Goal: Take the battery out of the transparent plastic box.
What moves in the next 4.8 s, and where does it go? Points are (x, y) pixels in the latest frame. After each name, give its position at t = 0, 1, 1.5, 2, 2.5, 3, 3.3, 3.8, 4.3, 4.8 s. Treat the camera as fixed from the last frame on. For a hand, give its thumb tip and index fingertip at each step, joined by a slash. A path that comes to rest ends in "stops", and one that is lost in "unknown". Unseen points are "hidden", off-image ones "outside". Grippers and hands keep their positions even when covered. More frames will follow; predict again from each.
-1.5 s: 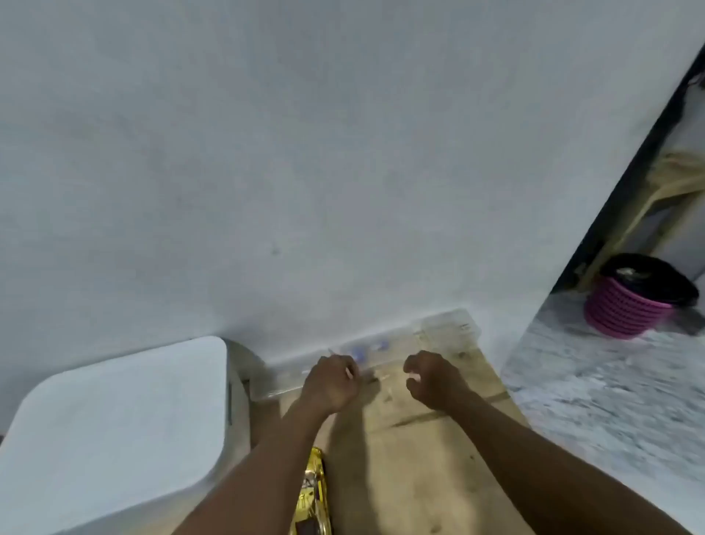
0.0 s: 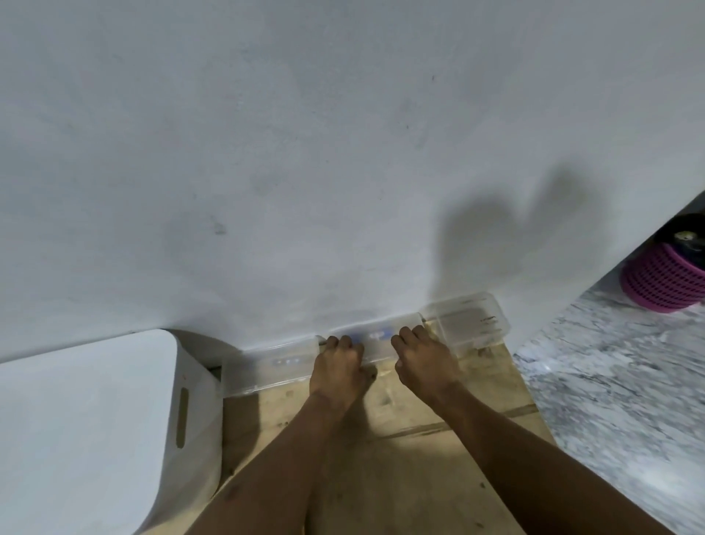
long clear plastic box: (372, 340) (390, 332) (396, 328) (378, 336) (379, 337) (385, 335) (385, 334) (384, 334) (381, 333) (374, 338)
blue and white batteries: (369, 336) (360, 349) (354, 356) (378, 354) (375, 358) (369, 354) (361, 354) (364, 361) (367, 368) (371, 376)
left hand: (371, 366)/(357, 356) (349, 322)/(350, 322) (349, 323)/(353, 320) (350, 321)/(350, 313) (349, 324)/(350, 315) (350, 325)/(351, 314) (352, 324)/(353, 317) (348, 323)/(351, 315) (346, 322)/(350, 315) (343, 329)/(347, 317)
right hand: (411, 377)/(405, 355) (355, 355)/(351, 351) (367, 348)/(361, 344) (385, 349)/(377, 337) (377, 349)/(383, 352) (379, 350)/(373, 337) (362, 352)/(359, 346) (357, 355)/(361, 356) (352, 358)/(358, 358) (352, 374)/(379, 373)

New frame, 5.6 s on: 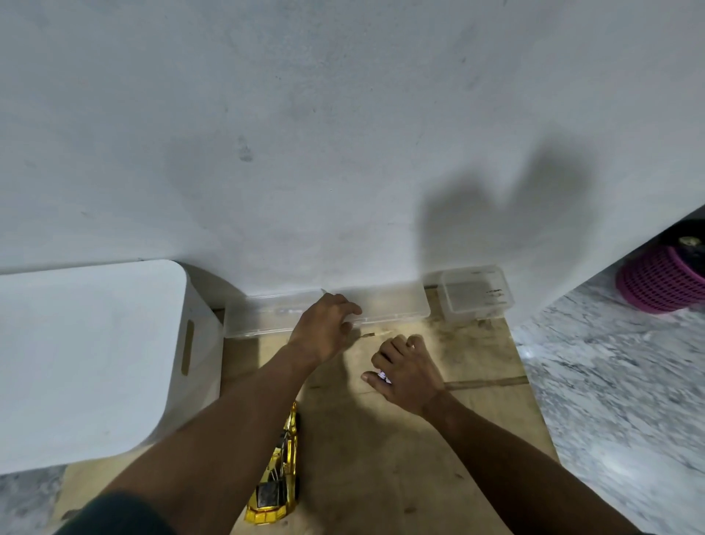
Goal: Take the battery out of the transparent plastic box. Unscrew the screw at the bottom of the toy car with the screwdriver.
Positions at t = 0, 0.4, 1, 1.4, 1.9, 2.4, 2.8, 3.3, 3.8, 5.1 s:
long clear plastic box: (271, 314) (271, 314) (271, 314) (271, 314) (271, 314) (263, 316) (264, 315) (262, 316) (266, 309) (269, 331)
blue and white batteries: (383, 376) (401, 366) stops
clear-handled screwdriver: (289, 311) (289, 311) (289, 311) (289, 311) (289, 311) (289, 311) (289, 311) (289, 311) (284, 314) (336, 384)
left hand: (350, 324)/(359, 308) (356, 328)/(357, 309) (355, 325)/(357, 319) (347, 321)/(344, 309) (258, 333)/(261, 303) (251, 338)/(259, 296) (254, 340)/(260, 298) (236, 302)/(249, 282) (242, 292)/(255, 274) (283, 429)/(278, 399)
right hand: (366, 370)/(385, 363) (387, 331)/(388, 326) (413, 335)/(401, 318) (401, 331)/(392, 313) (304, 336)/(295, 317) (310, 351)/(307, 329) (308, 349)/(304, 327) (302, 334)/(306, 318) (297, 314)/(298, 303) (341, 399)/(340, 377)

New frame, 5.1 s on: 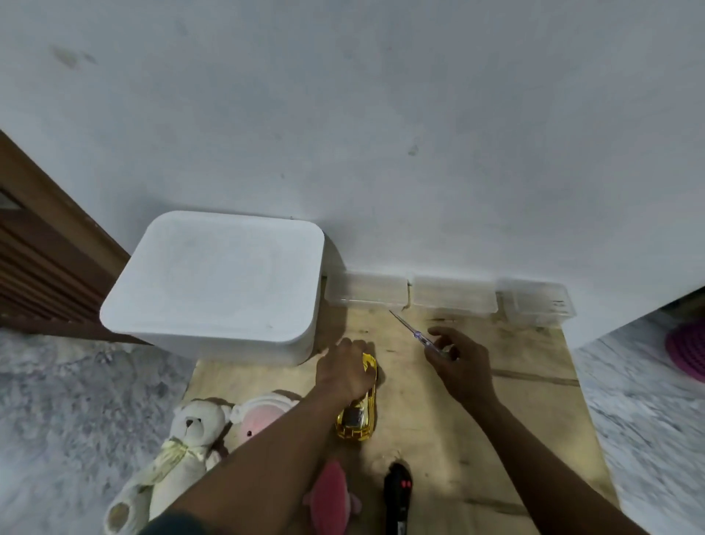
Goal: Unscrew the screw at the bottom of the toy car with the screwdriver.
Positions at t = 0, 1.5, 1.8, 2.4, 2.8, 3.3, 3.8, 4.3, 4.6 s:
clear-handled screwdriver: (424, 338) (439, 431) (410, 457) (387, 474) (381, 471) (364, 464) (349, 460) (338, 446) (339, 449)
gold toy car: (359, 399) (340, 443) (330, 464) (327, 483) (328, 478) (327, 480) (326, 475) (318, 472) (319, 472)
left hand: (374, 366)/(368, 346) (328, 429)/(349, 410) (305, 457)/(343, 425) (311, 485)/(337, 438) (315, 480)/(339, 442) (315, 485)/(338, 438) (313, 482)/(333, 431) (304, 477)/(326, 431) (307, 479)/(328, 430)
right hand: (427, 350)/(429, 333) (444, 420)/(464, 382) (403, 445)/(438, 399) (378, 454)/(410, 418) (369, 451)/(402, 412) (370, 432)/(410, 406) (361, 430)/(380, 417) (356, 428)/(376, 394) (354, 421)/(370, 399)

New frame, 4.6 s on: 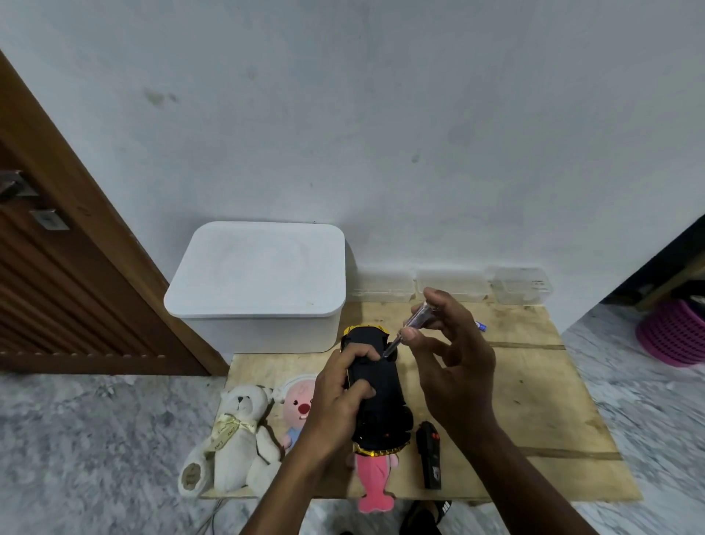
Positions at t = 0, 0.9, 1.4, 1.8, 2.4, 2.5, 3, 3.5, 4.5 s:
clear-handled screwdriver: (411, 327) (425, 333) (421, 334) (419, 329) (426, 331) (423, 331) (418, 333) stops
right hand: (407, 333)/(428, 291) (426, 341)/(452, 300) (416, 331)/(440, 299) (412, 327)/(436, 291) (425, 333)/(444, 293) (423, 334)/(442, 293) (411, 333)/(435, 294) (411, 330)/(429, 293) (419, 335)/(435, 291)

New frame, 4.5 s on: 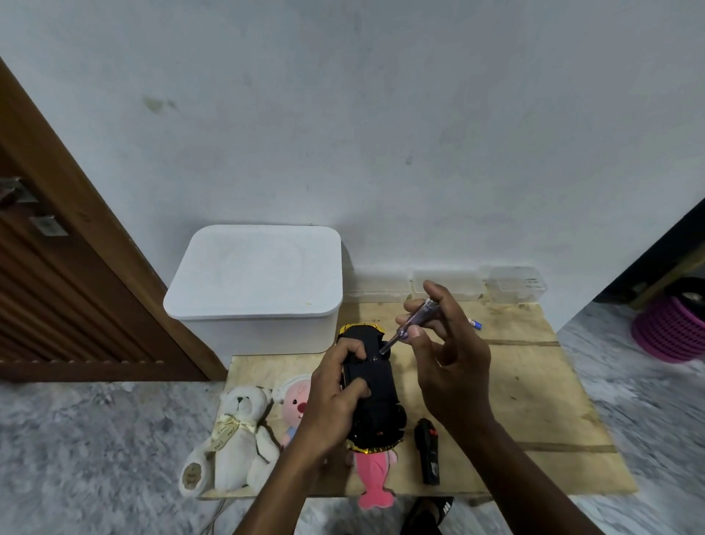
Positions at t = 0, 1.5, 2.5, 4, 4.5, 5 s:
clear-handled screwdriver: (411, 325) (409, 333) (414, 335) (422, 335) (420, 343) (422, 336)
left hand: (367, 388)/(366, 361) (371, 394)/(368, 367) (370, 398)/(371, 373) stops
right hand: (414, 329)/(428, 286) (411, 336)/(424, 298) (416, 339)/(435, 298) (429, 338)/(450, 291) (416, 341)/(439, 303) (425, 338)/(441, 296)

